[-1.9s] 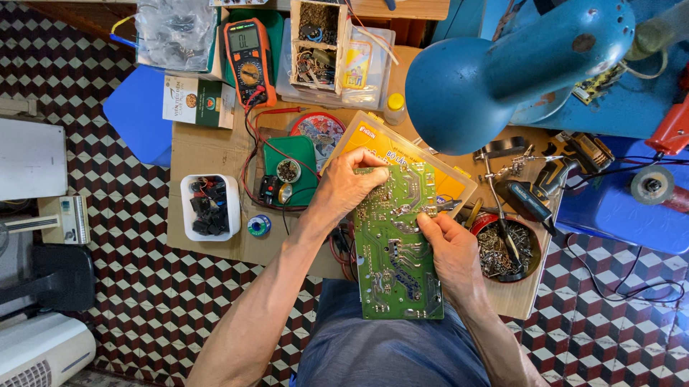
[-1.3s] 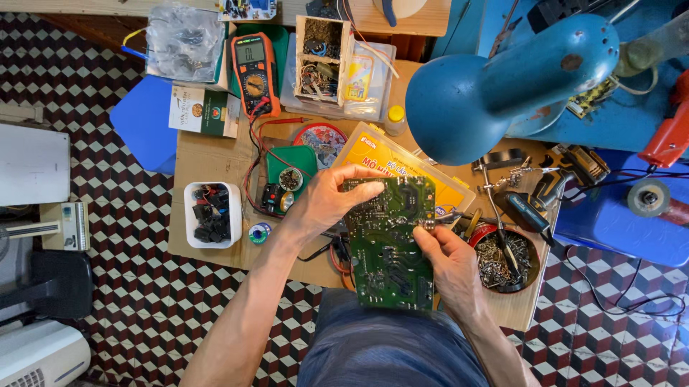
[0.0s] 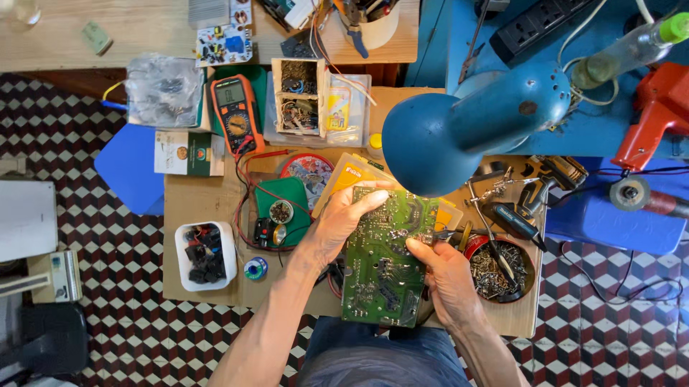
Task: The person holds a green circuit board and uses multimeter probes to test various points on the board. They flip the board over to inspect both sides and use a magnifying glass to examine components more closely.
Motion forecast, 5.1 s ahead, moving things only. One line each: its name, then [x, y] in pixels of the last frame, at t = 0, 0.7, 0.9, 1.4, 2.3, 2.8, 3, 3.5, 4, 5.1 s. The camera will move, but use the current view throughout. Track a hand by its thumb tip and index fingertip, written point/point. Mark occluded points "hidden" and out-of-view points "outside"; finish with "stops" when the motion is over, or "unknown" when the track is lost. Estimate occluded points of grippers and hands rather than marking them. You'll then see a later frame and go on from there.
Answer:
circuit board with heatsink: [386, 256] [376, 268] [389, 284] [411, 291] [403, 224] [401, 223] [398, 221] [406, 217] [414, 216] [423, 236]
red alligator clip lead: hidden hidden hidden [348, 244] [345, 221] [346, 208] [347, 207] [348, 204] [350, 201] [369, 210]
left hand: [382, 194]/[394, 188] [350, 182]/[379, 179] [347, 203]/[357, 184] [343, 212]/[363, 211] [333, 205]/[339, 206] [337, 203]/[337, 186] [352, 204]/[350, 188] [350, 183]/[344, 172] [355, 175]/[345, 164] [362, 164]/[382, 152]
right hand: [412, 240]/[408, 241] [408, 244]/[400, 232] [392, 249]/[373, 251] [439, 271]/[407, 259] [485, 225]/[457, 218] [475, 236]/[459, 228] [467, 237]/[456, 230] [455, 237]/[462, 232] [464, 248]/[481, 236] [501, 253]/[503, 239]

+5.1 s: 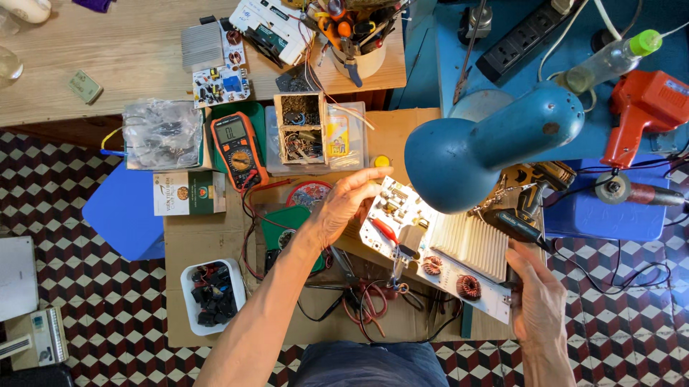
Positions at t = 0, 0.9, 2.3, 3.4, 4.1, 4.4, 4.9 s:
circuit board with heatsink: [441, 249] [467, 250] [439, 257] [400, 274] [369, 329] [382, 328] [409, 309]
magnifying glass on clip stand: [492, 190] [492, 190] [492, 190] [492, 190] [492, 190] [494, 193] [603, 231]
red alligator clip lead: [384, 230] [400, 243] [379, 243] [365, 217] [319, 277] [328, 276] [364, 241]
left hand: [377, 187]/[392, 173] [388, 200]/[399, 193] [373, 202]/[388, 195] [355, 231]/[378, 216] [303, 304]/[334, 258] [316, 306]/[345, 270] [348, 273]/[378, 247]
right hand: [515, 256]/[512, 242] [541, 237]/[542, 229] [509, 263]/[503, 254] [470, 308]/[462, 298] [505, 239]/[500, 236] [505, 216]/[483, 210] [540, 219]/[521, 223]

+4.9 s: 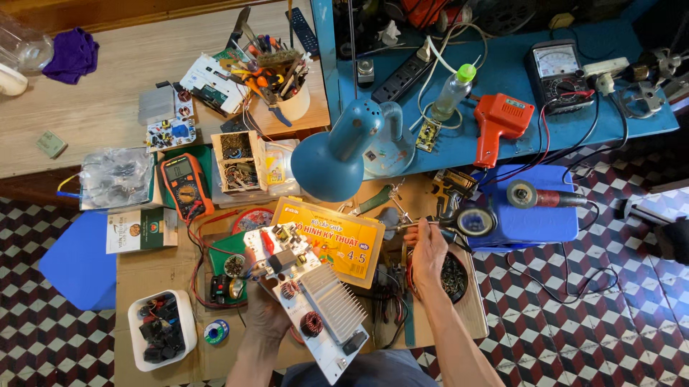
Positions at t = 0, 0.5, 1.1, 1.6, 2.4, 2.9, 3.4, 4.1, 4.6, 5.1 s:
circuit board with heatsink: [309, 298] [308, 281] [302, 290] [302, 289] [305, 298] stops
magnifying glass on clip stand: [465, 223] [439, 227] [367, 253] [347, 250] [316, 242] [317, 240] [317, 240] [315, 236] stops
red alligator clip lead: [267, 242] [281, 230] [278, 236] [280, 233] [290, 236] stops
left hand: [249, 265]/[284, 249] [265, 242]/[300, 232] [255, 246]/[296, 239] [258, 239]/[299, 233] [266, 243]/[301, 238] [264, 237]/[300, 233] [266, 237]/[302, 232] [267, 236]/[307, 233] [269, 238]/[303, 239] [270, 240]/[303, 238]
right hand: [423, 220]/[414, 227] [454, 267]/[449, 285] [390, 282]/[397, 286] [376, 281]/[379, 266] [354, 271]/[354, 251] [356, 267]/[355, 248] [357, 263]/[357, 247] [357, 259]/[352, 237] stops

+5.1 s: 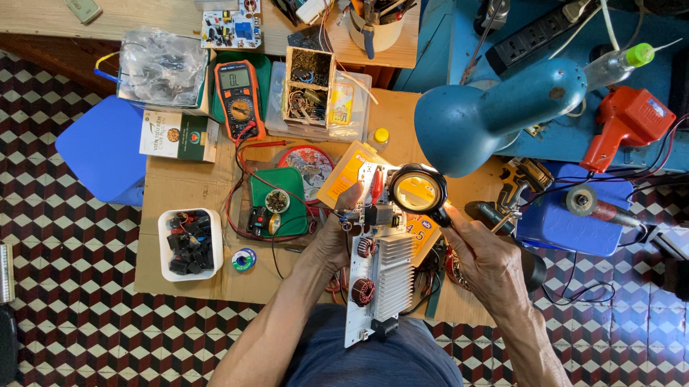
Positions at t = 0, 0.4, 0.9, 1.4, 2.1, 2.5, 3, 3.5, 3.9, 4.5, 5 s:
circuit board with heatsink: [377, 256] [377, 255] [377, 255] [377, 255] [376, 254] [359, 248] [353, 249] [358, 251] [349, 249] [350, 249] [355, 256]
magnifying glass on clip stand: [422, 198] [423, 196] [422, 196] [422, 195] [422, 196] [469, 213] [567, 201] [575, 183] [493, 186] [503, 196] [508, 201]
red alligator clip lead: [377, 185] [378, 184] [377, 184] [378, 184] [377, 185] [346, 180] [338, 182] [337, 185] [316, 184] [317, 186] [325, 193]
left hand: [355, 186]/[387, 192] [355, 188]/[388, 194] [355, 187]/[387, 190] [355, 187]/[387, 188] [356, 187]/[388, 191] [323, 187]/[357, 183] [314, 211]/[335, 186] [314, 206]/[343, 182] [292, 200]/[337, 172] [290, 195]/[350, 171] [295, 198]/[368, 181]
right hand: [448, 232]/[451, 204] [448, 231]/[451, 204] [447, 232]/[451, 206] [447, 232]/[450, 205] [445, 231]/[449, 204] [476, 259]/[483, 243] [526, 212]/[517, 211] [536, 190]/[531, 188] [469, 191]/[466, 194] [473, 207]/[485, 192] [415, 261]/[401, 249]

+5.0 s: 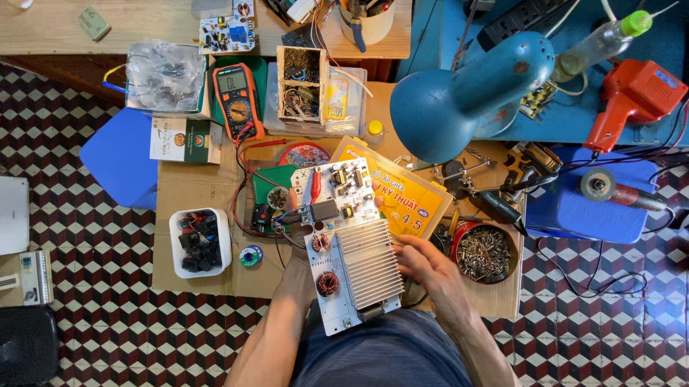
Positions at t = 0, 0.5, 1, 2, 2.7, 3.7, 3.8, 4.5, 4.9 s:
circuit board with heatsink: [347, 245] [366, 234] [380, 232] [381, 230] [377, 223] stops
red alligator clip lead: [315, 186] [332, 184] [349, 182] [351, 182] [348, 177] [341, 179] stops
left hand: [285, 191]/[358, 173] [283, 185]/[331, 175] [348, 224]/[341, 210] [326, 198]/[316, 177] [334, 235]/[344, 227] [347, 229]/[343, 230] stops
right hand: [410, 251]/[399, 241] [400, 260]/[393, 247] [407, 248]/[400, 242] [409, 247]/[399, 239] [406, 238]/[396, 230] [401, 235]/[392, 228] [401, 235]/[392, 227] stops

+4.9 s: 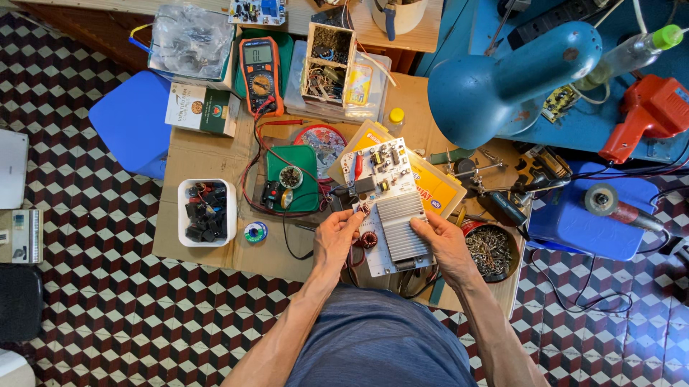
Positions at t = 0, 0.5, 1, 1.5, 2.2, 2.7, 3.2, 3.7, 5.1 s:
circuit board with heatsink: [386, 207] [388, 207] [388, 207] [388, 207] [397, 206] [400, 199] [397, 193] [387, 199] [391, 218]
red alligator clip lead: [357, 166] [358, 165] [359, 166] [358, 166] [363, 161] [358, 155] [352, 149] [341, 158] [349, 173]
left hand: [362, 216]/[357, 215] [361, 216]/[357, 215] [361, 215]/[357, 215] [361, 215]/[357, 214] [362, 217]/[357, 213] [361, 164]/[351, 163] [358, 154]/[348, 159] [345, 162]/[334, 166] [350, 183]/[342, 186]
right hand: [417, 222]/[408, 214] [416, 221]/[407, 212] [417, 221]/[409, 212] [417, 220]/[408, 211] [426, 214]/[416, 207] [427, 217]/[420, 202] [420, 207]/[418, 188] [413, 211]/[411, 195] [421, 232]/[417, 218]

